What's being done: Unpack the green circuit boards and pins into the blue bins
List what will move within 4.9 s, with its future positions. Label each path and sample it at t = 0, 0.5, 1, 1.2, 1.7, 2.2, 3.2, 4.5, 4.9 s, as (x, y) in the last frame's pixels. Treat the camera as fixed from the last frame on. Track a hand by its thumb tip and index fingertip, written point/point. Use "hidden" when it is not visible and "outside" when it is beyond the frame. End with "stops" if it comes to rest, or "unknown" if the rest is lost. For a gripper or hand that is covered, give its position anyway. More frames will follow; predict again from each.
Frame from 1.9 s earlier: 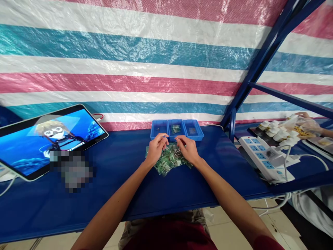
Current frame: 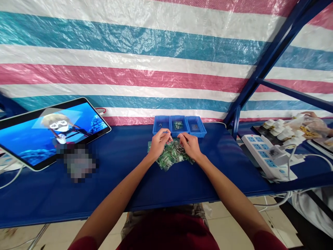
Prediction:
small metal pin: (172, 135) (173, 135) (174, 138) (174, 137) (163, 123) hidden hidden hidden hidden
green circuit board in clear packet: (150, 145) (150, 145) (150, 145) (150, 145) (150, 145) (155, 144) (173, 131) (171, 133) (171, 136)
left hand: (171, 134)/(170, 134) (172, 136)/(172, 135) (174, 139)/(173, 135) (175, 139)/(175, 137) (163, 125)/(165, 121) (157, 149)/(159, 141) (177, 135)/(175, 136) (172, 134)/(167, 141) (164, 129)/(169, 135)
right hand: (180, 135)/(177, 139) (180, 136)/(177, 137) (176, 138)/(175, 141) (178, 137)/(177, 141) (180, 135)/(176, 136) (179, 136)/(176, 139) (179, 136)/(180, 140) (184, 136)/(177, 129) (179, 137)/(177, 138)

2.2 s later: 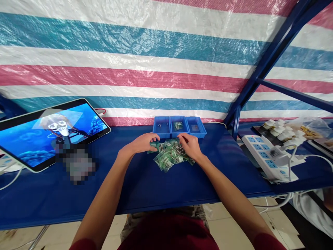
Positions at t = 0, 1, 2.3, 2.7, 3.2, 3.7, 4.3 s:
green circuit board in clear packet: (155, 146) (173, 133) (171, 135) (171, 138) stops
left hand: (157, 150)/(159, 142) (177, 136)/(176, 137) (172, 135)/(167, 142) (164, 130)/(170, 136) (173, 136)/(168, 133) (174, 139)/(174, 139) (169, 134)/(170, 137)
right hand: (180, 137)/(177, 140) (179, 137)/(180, 141) (184, 137)/(178, 130) (180, 138)/(178, 139) (181, 139)/(176, 133) (179, 137)/(180, 135) (180, 137)/(178, 138)

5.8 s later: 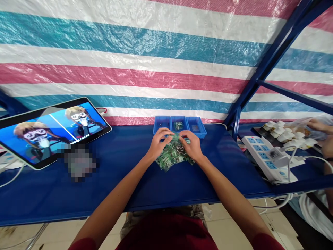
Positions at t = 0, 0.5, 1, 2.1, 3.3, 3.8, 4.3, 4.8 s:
green circuit board in clear packet: (174, 137) (172, 136) (175, 137) (174, 139) (177, 127) stops
small metal pin: hidden hidden hidden hidden (157, 145) (163, 145) (165, 141) (174, 138)
left hand: (172, 136)/(173, 137) (172, 135)/(168, 134) (174, 137)/(173, 137) (170, 133)/(170, 136) (161, 150)/(161, 150) (164, 146)/(163, 148) (166, 139)/(167, 142) (173, 138)/(173, 140)

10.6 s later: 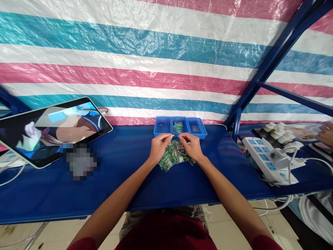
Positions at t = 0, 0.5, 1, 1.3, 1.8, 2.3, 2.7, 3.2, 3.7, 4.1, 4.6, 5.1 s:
small metal pin: (175, 135) (174, 137) (174, 136) (174, 136) (174, 136) (174, 138) (174, 139) (175, 138) (165, 124) hidden hidden hidden
small metal pin: hidden hidden hidden hidden hidden hidden hidden hidden hidden (158, 144) (161, 143) (172, 138)
left hand: (172, 137)/(174, 137) (171, 135)/(173, 134) (172, 136)/(172, 134) (171, 135)/(171, 134) (172, 136)/(171, 134) (172, 137)/(173, 135) (173, 138)/(174, 136) (174, 138)/(173, 139) (163, 124)/(162, 123) (163, 148)/(163, 148) (162, 144)/(164, 146) (172, 138)/(172, 139)

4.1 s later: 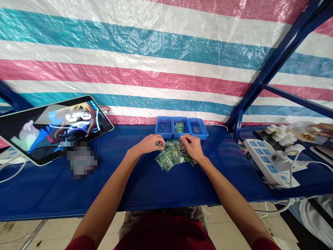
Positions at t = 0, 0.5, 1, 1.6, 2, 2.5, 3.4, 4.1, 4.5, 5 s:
small metal pin: (160, 144) (162, 143) (174, 138) (177, 138) (176, 139) (178, 138) (178, 138) (175, 140) (178, 138) (175, 138)
left hand: (165, 148)/(164, 148) (163, 144)/(165, 146) (173, 139)/(174, 139) (175, 139)/(175, 141) (173, 139)/(171, 147) (177, 139)/(178, 138) (176, 140)/(177, 140) (175, 138)/(174, 136) (177, 139)/(176, 140) (174, 136)/(171, 145)
right hand: (182, 137)/(181, 143) (181, 137)/(179, 142) (180, 139)/(179, 141) (183, 136)/(183, 144) (180, 139)/(179, 142) (181, 138)/(181, 144) (184, 135)/(182, 142) (177, 142)/(175, 143) (181, 137)/(180, 144) (177, 141)/(176, 142)

